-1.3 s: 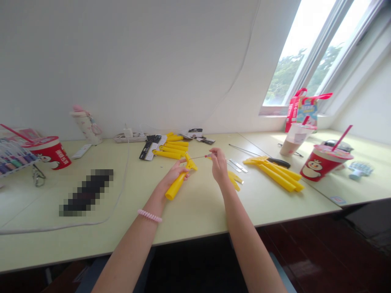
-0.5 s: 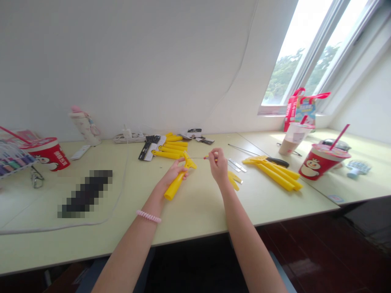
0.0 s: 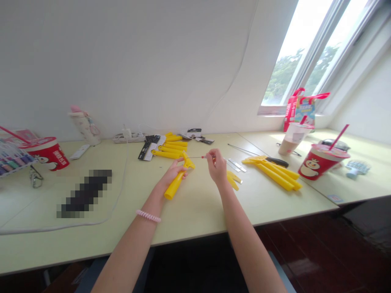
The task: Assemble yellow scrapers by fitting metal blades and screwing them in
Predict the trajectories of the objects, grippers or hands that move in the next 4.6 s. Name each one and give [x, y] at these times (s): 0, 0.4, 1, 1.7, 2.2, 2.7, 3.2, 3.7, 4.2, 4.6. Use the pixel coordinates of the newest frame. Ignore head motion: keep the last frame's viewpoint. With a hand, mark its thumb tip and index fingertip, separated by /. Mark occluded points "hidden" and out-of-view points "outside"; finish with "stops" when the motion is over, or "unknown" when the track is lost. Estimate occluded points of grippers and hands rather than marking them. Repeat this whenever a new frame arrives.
yellow scraper: [177, 181] [177, 181] [178, 181] [178, 181] [177, 181] [177, 181] [177, 181] [178, 181] [178, 181] [172, 172]
left hand: [187, 169]/[185, 159] [187, 169]/[185, 159] [187, 170]/[185, 159] [188, 171]/[187, 158] [188, 170]/[186, 159] [187, 170]/[186, 159] [187, 170]/[186, 159] [188, 170]/[186, 159] [188, 169]/[185, 157] [175, 158]/[174, 151]
right hand: [209, 154]/[208, 156] [211, 156]/[209, 157] [210, 155]/[209, 157] [208, 155]/[208, 157] [207, 156]/[207, 158] [205, 157]/[206, 159] [206, 156]/[208, 161] [204, 158]/[205, 161] [206, 155]/[205, 159] [210, 166]/[205, 168]

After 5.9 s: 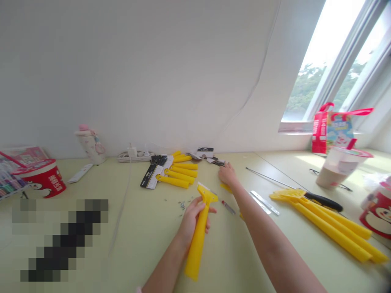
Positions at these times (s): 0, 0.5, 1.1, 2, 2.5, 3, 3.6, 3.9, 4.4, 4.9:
yellow scraper: [200, 226] [202, 213] [201, 212] [201, 211] [197, 222] [180, 201] [178, 196] [185, 192] [187, 193] [226, 227]
black and white packaging card: hidden [194, 156] [194, 156] [204, 162] [215, 166] [217, 211] [216, 240] [217, 226] [222, 215] [215, 210]
left hand: [206, 202]/[207, 198] [204, 201]/[204, 197] [204, 199]/[203, 196] [203, 199]/[203, 197] [201, 196]/[201, 192] [170, 187]/[177, 177] [166, 190]/[167, 178] [177, 188]/[178, 177] [175, 189]/[176, 179] [211, 209]/[213, 196]
right hand: [221, 170]/[220, 169] [198, 160]/[201, 151] [204, 163]/[208, 158] [212, 162]/[209, 161] [224, 165]/[220, 165] [226, 207]/[216, 201] [230, 231]/[225, 232] [229, 218]/[221, 219] [234, 205]/[225, 206] [227, 205]/[219, 199]

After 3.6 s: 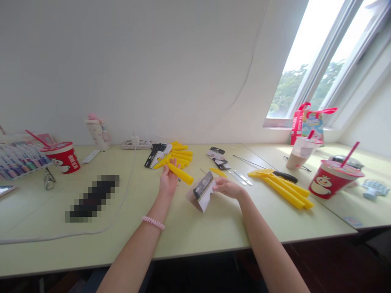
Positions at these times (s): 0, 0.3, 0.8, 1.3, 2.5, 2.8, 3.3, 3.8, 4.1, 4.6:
yellow scraper: [177, 170] [182, 166] [183, 167] [210, 185] [207, 175] [206, 173] [167, 156] [174, 154] [178, 152] [177, 152]
black and white packaging card: [202, 191] [204, 183] [208, 177] [203, 174] [193, 171] [193, 170] [152, 153] [159, 150] [162, 149] [164, 150]
left hand: [166, 167]/[168, 158] [175, 165]/[176, 157] [174, 165]/[175, 158] [200, 177]/[203, 169] [187, 172]/[188, 167] [192, 174]/[189, 170] [149, 160]/[153, 157] unknown
right hand: [213, 189]/[210, 192] [213, 181]/[208, 183] [217, 173]/[212, 176] [212, 174]/[207, 172] [213, 181]/[208, 174] [213, 178]/[207, 172] [219, 171]/[213, 167] [213, 175]/[208, 175] [213, 175]/[208, 175] [235, 171]/[230, 169]

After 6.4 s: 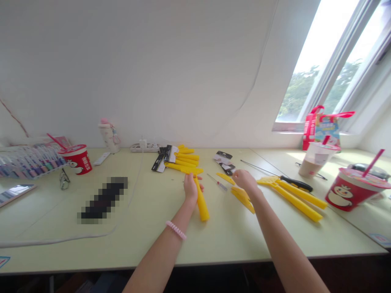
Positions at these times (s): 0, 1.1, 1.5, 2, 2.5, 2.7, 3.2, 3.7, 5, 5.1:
yellow scraper: [200, 197] [204, 198] [204, 199] [205, 200] [205, 201] [205, 202] [205, 201] [204, 203] [203, 210] [203, 211]
metal scraper blade: hidden [240, 181] [240, 182] [223, 166] [218, 171] [219, 172] [221, 171] [221, 176] [214, 181] [213, 181]
left hand: [192, 174]/[195, 175] [201, 177]/[203, 179] [202, 177]/[203, 179] [207, 177]/[208, 181] [209, 180]/[212, 182] [211, 180]/[214, 183] [211, 180]/[215, 183] [211, 180]/[215, 184] [210, 178]/[209, 182] [208, 177]/[206, 181]
right hand: [234, 178]/[233, 179] [241, 182]/[244, 183] [242, 179]/[243, 183] [226, 164]/[224, 163] [224, 169]/[227, 170] [225, 169]/[227, 170] [224, 169]/[225, 169] [221, 173]/[220, 167] [214, 181]/[212, 182] [213, 182]/[212, 183]

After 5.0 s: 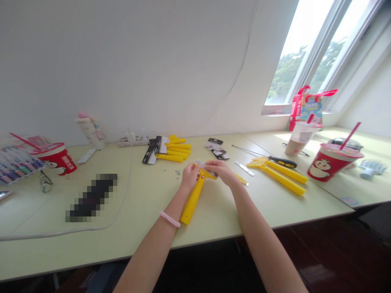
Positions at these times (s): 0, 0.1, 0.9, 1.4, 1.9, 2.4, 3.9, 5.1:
metal scraper blade: [205, 168] [204, 168] [197, 164] [198, 165] [198, 164] [200, 165] [202, 167] [193, 165]
yellow plastic clamp plate: hidden hidden hidden hidden hidden hidden [199, 155] [200, 163]
left hand: [201, 165]/[201, 169] [199, 165]/[198, 169] [188, 159]/[188, 160] [187, 161]/[187, 163] [189, 160]/[193, 162] [198, 164]/[200, 168] stops
right hand: [205, 167]/[204, 168] [204, 168]/[203, 169] [203, 168]/[206, 170] [205, 168]/[209, 170] [205, 167]/[211, 170] [205, 168]/[210, 171] [204, 158]/[203, 155] [203, 167]/[203, 170]

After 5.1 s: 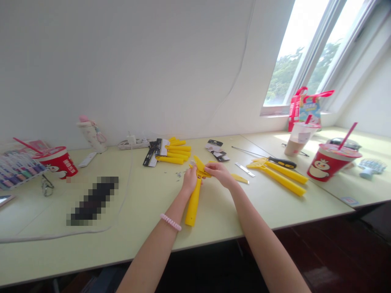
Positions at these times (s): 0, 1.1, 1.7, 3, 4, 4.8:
yellow plastic clamp plate: [200, 165] [202, 167] [215, 169] hidden hidden hidden
left hand: [197, 164]/[202, 170] [190, 163]/[198, 168] [191, 164]/[197, 169] [193, 163]/[194, 167] [192, 164]/[192, 166] [193, 163]/[190, 164]
right hand: [204, 169]/[203, 172] [206, 168]/[206, 169] [219, 164]/[217, 164] [205, 170]/[208, 174] [207, 169]/[210, 174] [208, 167]/[212, 172]

